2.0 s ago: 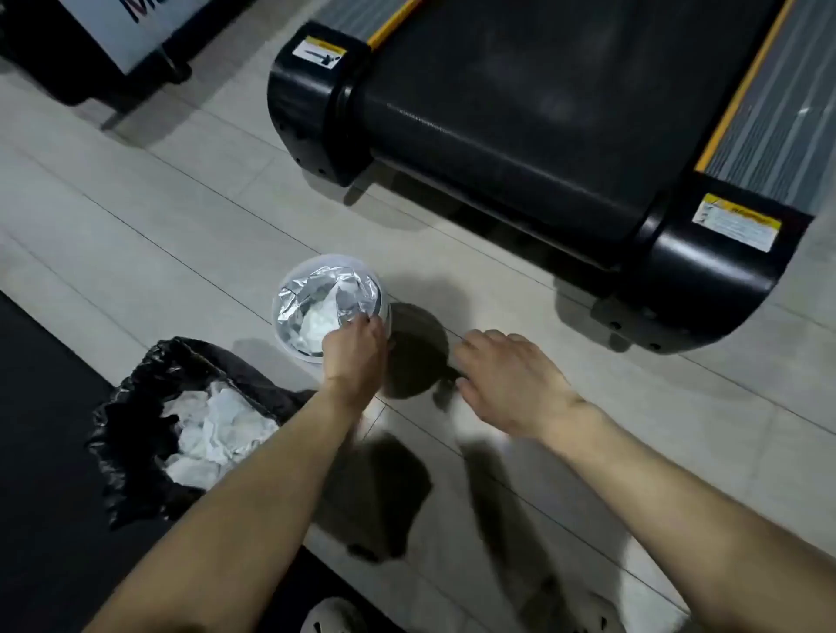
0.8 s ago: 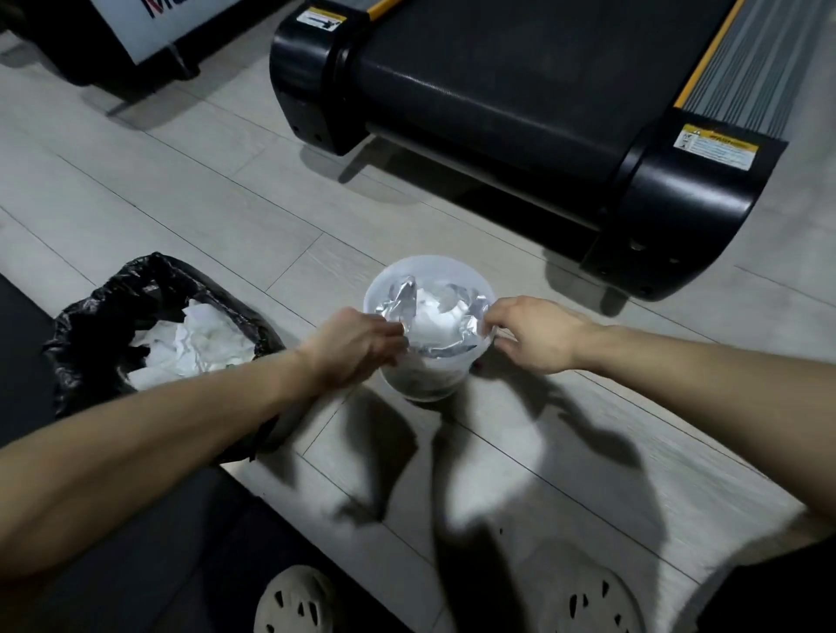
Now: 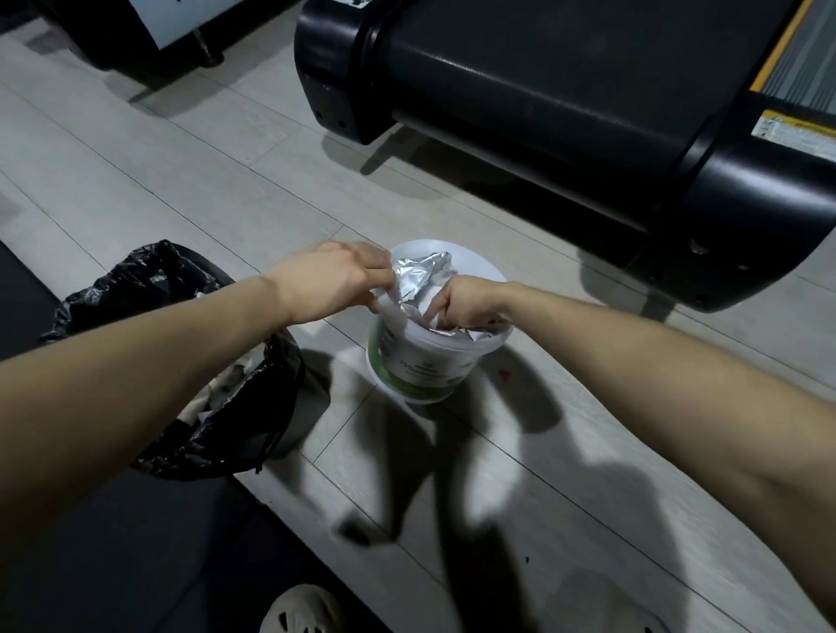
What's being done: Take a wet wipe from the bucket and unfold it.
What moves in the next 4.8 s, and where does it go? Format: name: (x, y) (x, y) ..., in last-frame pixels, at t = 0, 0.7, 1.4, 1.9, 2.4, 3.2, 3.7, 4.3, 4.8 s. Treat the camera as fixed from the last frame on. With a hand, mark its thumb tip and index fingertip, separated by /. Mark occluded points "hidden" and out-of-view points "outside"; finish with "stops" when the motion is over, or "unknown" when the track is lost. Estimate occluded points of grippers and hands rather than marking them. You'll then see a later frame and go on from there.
white wet wipe bucket: (431, 333) (443, 322) (434, 296) (411, 284) (423, 308) (429, 313) (437, 318) (428, 306) (428, 306)
white wet wipe: hidden (459, 260) (542, 273) (518, 302) (486, 228) (413, 285) (424, 293) (453, 243) (484, 255)
left hand: (380, 305)/(389, 289) (404, 289)/(391, 276) (398, 259)/(385, 245) (358, 255)/(363, 236) (375, 292)/(372, 290) (378, 338)/(393, 286) (400, 355)/(383, 303) (448, 263)/(430, 260) (449, 186)/(447, 210)
right hand: (452, 321)/(426, 321) (491, 261)/(501, 255) (552, 281)/(548, 282) (534, 277)/(499, 272) (470, 236)/(467, 236) (437, 293)/(436, 289) (429, 268)/(436, 271) (444, 246)/(453, 223) (512, 217)/(505, 227)

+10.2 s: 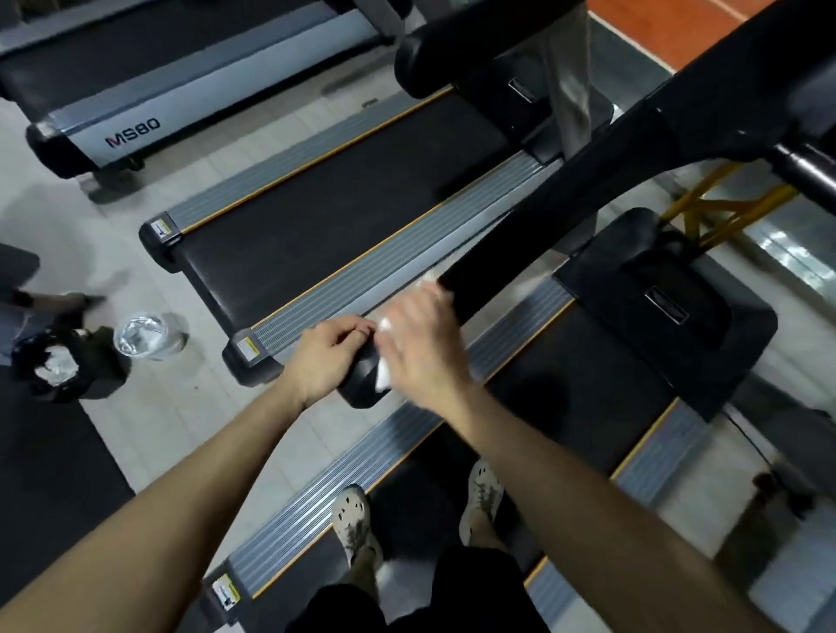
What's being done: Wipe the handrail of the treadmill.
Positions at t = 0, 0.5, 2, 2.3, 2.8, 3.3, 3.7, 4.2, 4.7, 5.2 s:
white wet wipe: (389, 346) (350, 384) (379, 371) (369, 372) (409, 311) (445, 275) (619, 132) (695, 74) (711, 74) (661, 135)
left hand: (358, 332)/(375, 343) (343, 397)/(334, 379) (362, 303)/(371, 320) (319, 320)/(327, 319) (367, 385)/(352, 365) (364, 313)/(367, 326) (467, 244)/(464, 256) (525, 226)/(503, 224) (519, 233)/(518, 208) (554, 202)/(529, 204)
right hand: (386, 323)/(393, 320) (335, 372)/(355, 359) (442, 281)/(436, 273) (352, 327)/(345, 303) (372, 321)/(397, 332) (414, 299)/(425, 311) (598, 140)/(600, 143) (675, 88)/(669, 88) (678, 104)/(699, 65) (628, 153)/(662, 121)

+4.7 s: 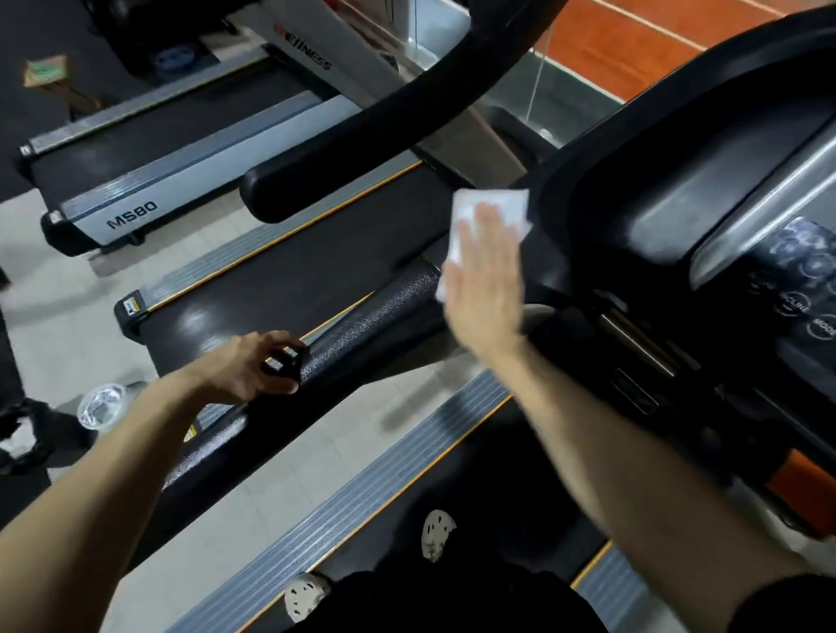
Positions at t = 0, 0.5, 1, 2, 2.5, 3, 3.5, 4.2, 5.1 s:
white wet wipe: (485, 228) (431, 294) (390, 331) (449, 247) (457, 235) (528, 184) (619, 117) (607, 118) (675, 66)
left hand: (295, 391)/(303, 360) (318, 363)/(314, 356) (383, 290)/(400, 270) (373, 289)/(394, 275) (364, 292)/(381, 300) (364, 290)/(380, 291) (438, 230)/(449, 237) (568, 141)/(566, 156) (574, 137)/(577, 149)
right hand: (454, 258)/(473, 218) (393, 314)/(429, 279) (362, 337)/(401, 311) (433, 270)/(437, 237) (446, 237)/(456, 253) (518, 197)/(533, 213) (613, 154)/(617, 165) (592, 133)/(600, 142) (633, 99)/(637, 95)

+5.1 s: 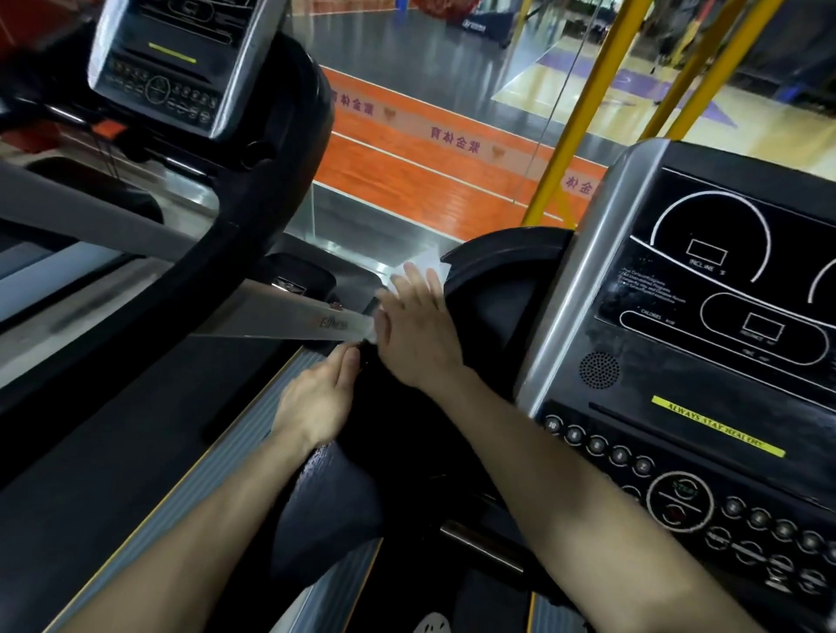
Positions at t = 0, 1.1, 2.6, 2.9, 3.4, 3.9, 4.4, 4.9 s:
white wet wipe: (415, 278) (385, 472) (433, 530) (464, 539) (483, 549) (516, 538) (534, 620) (619, 604)
left hand: (352, 349)/(360, 349) (321, 389)/(330, 384) (323, 438)/(303, 395) (324, 440)/(304, 396) (326, 438)/(304, 395) (324, 437)/(301, 396) (492, 548)/(509, 522) (510, 577)/(514, 531)
right hand: (392, 310)/(394, 299) (366, 512)/(372, 460) (455, 558)/(452, 526) (486, 566)/(490, 528) (502, 573)/(508, 527) (520, 599)/(516, 531) outside/(519, 628) outside/(583, 600)

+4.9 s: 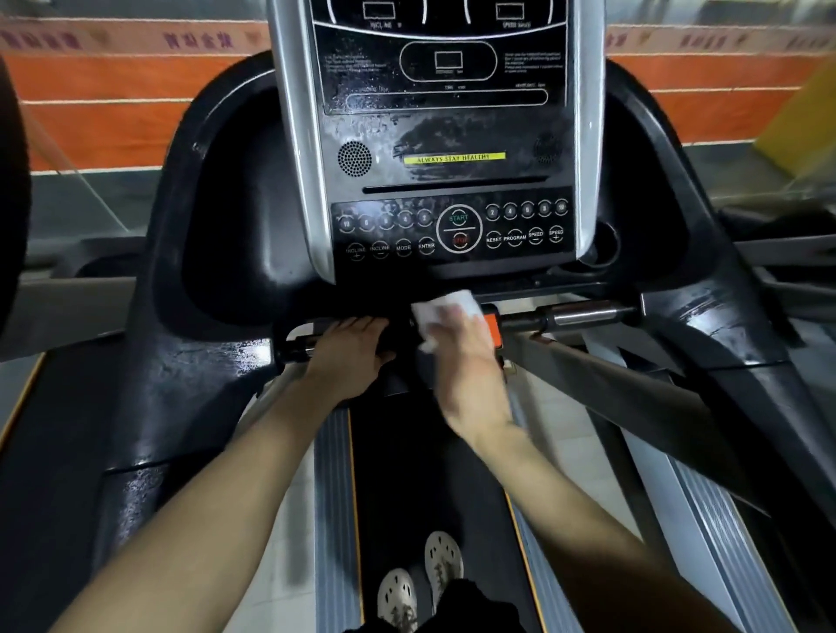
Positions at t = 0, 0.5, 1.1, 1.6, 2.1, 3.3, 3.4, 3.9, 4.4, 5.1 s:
white wet wipe: (447, 317) (420, 340) (495, 306) (508, 303) (521, 307) (528, 315) (517, 312) (612, 283) (552, 315) (649, 299)
left hand: (387, 356)/(378, 328) (382, 358)/(378, 328) (378, 360)/(374, 328) (423, 316)/(417, 297) (503, 353)/(475, 306) (493, 366)/(481, 306) (491, 366)/(482, 304) (499, 367)/(484, 304) (496, 362)/(478, 310) (570, 336)/(554, 296)
right hand: (437, 351)/(429, 332) (448, 380)/(429, 354) (516, 331)/(497, 312) (532, 362)/(500, 311) (508, 355)/(492, 319) (514, 346)/(497, 318) (513, 351)/(504, 317) (618, 304)/(619, 281) (540, 338)/(539, 310) (642, 336)/(613, 299)

